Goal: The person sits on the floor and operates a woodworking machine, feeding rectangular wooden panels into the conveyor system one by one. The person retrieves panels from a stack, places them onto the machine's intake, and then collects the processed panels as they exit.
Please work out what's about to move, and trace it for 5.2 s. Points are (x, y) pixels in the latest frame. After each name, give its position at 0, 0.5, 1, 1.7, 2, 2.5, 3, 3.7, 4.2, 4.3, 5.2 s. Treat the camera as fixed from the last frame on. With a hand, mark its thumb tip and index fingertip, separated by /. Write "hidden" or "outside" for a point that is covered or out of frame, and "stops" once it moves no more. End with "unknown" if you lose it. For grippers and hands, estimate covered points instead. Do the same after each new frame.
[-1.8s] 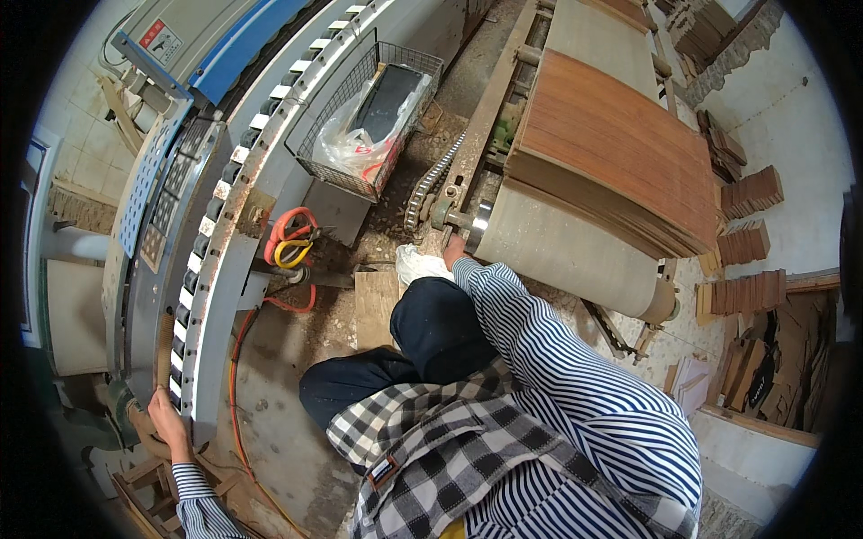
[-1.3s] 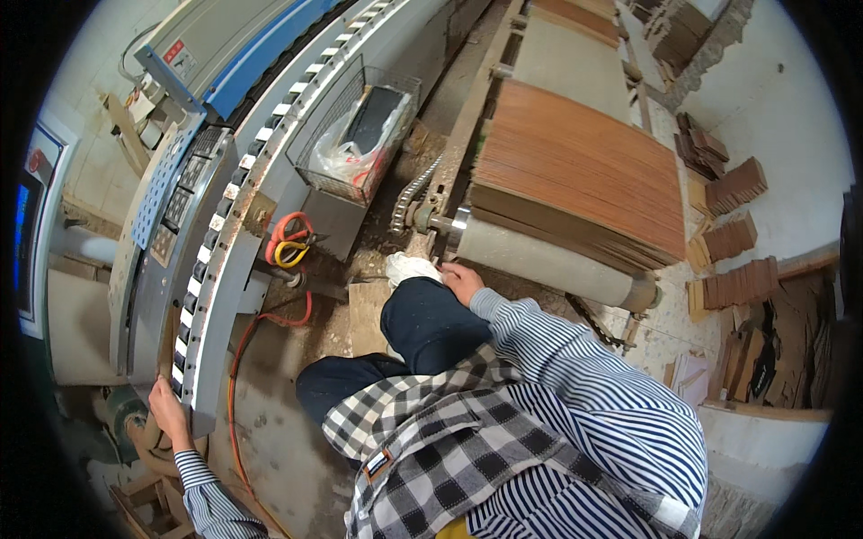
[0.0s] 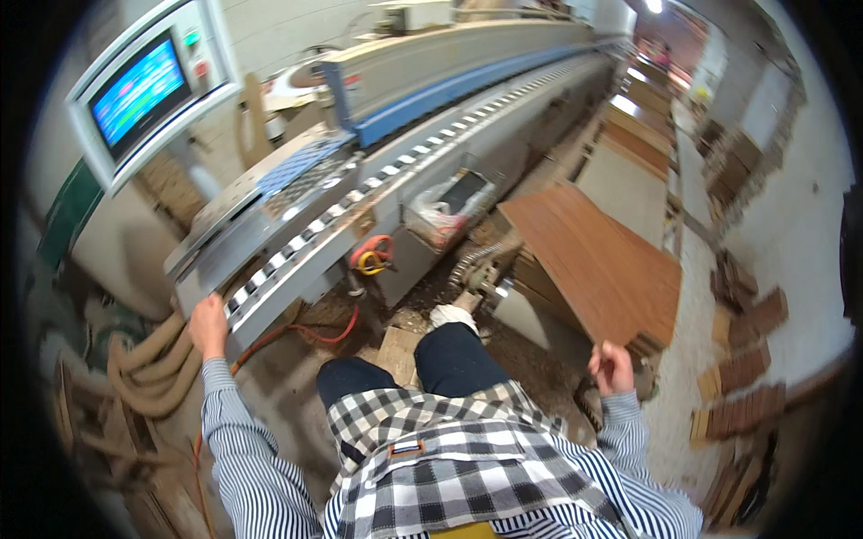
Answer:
brown wood-grain panel: (585, 259) (502, 256) (329, 256) (319, 247) (358, 217) (579, 72) stops
brown wood-grain panel: (659, 299) (659, 299) (659, 299) (659, 299) (659, 299) (659, 299) (612, 262) (573, 256) (445, 247) (386, 249) (258, 271)
right hand: (607, 346)/(599, 350) (541, 353)/(535, 319) (365, 325)/(353, 305) (344, 319)/(339, 320) (385, 277)/(385, 287) (491, 287)/(487, 278) (662, 337)/(666, 334) (573, 323)/(571, 316) (502, 337)/(495, 315) (464, 332)/(454, 312) (301, 355)/(302, 366)

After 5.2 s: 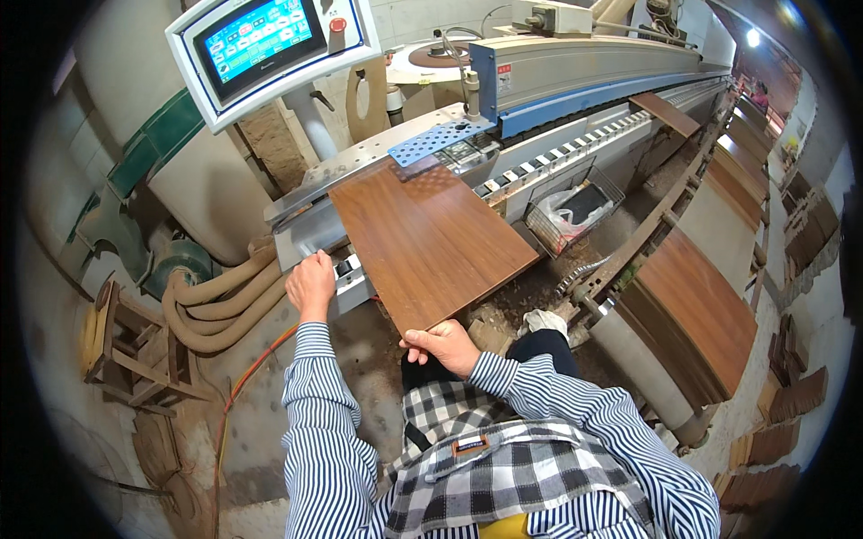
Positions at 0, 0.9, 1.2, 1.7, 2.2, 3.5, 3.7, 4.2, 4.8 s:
brown wood-grain panel: (429, 243) (524, 202) (585, 190) (668, 116) stops
brown wood-grain panel: (699, 305) (699, 305) (699, 305) (699, 305) (690, 296) (446, 252) (429, 242) (445, 236) (509, 207)
right hand: (409, 334)/(405, 344) (510, 266)/(501, 282) (566, 242)/(552, 253) (725, 392)/(735, 393) (687, 386)/(690, 380) (445, 342)/(431, 339) (419, 336)/(407, 336) (431, 324)/(422, 337) (500, 277)/(491, 290)

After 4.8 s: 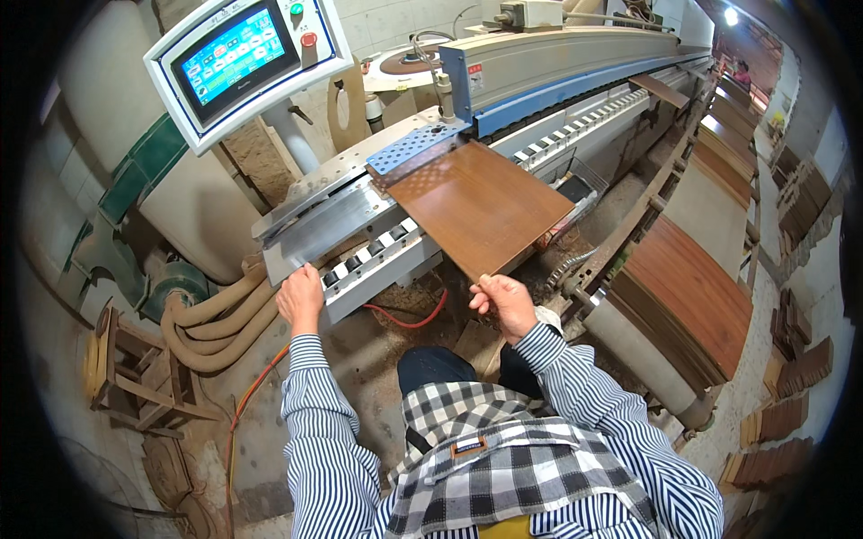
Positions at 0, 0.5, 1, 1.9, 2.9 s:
brown wood-grain panel: (477, 206) (619, 143) stops
brown wood-grain panel: (690, 290) (690, 290) (690, 290) (651, 287) (410, 245)
right hand: (485, 276)/(477, 290) (599, 275)/(593, 266) (727, 370)/(729, 368) (653, 365)/(652, 353) (405, 346)/(393, 336)

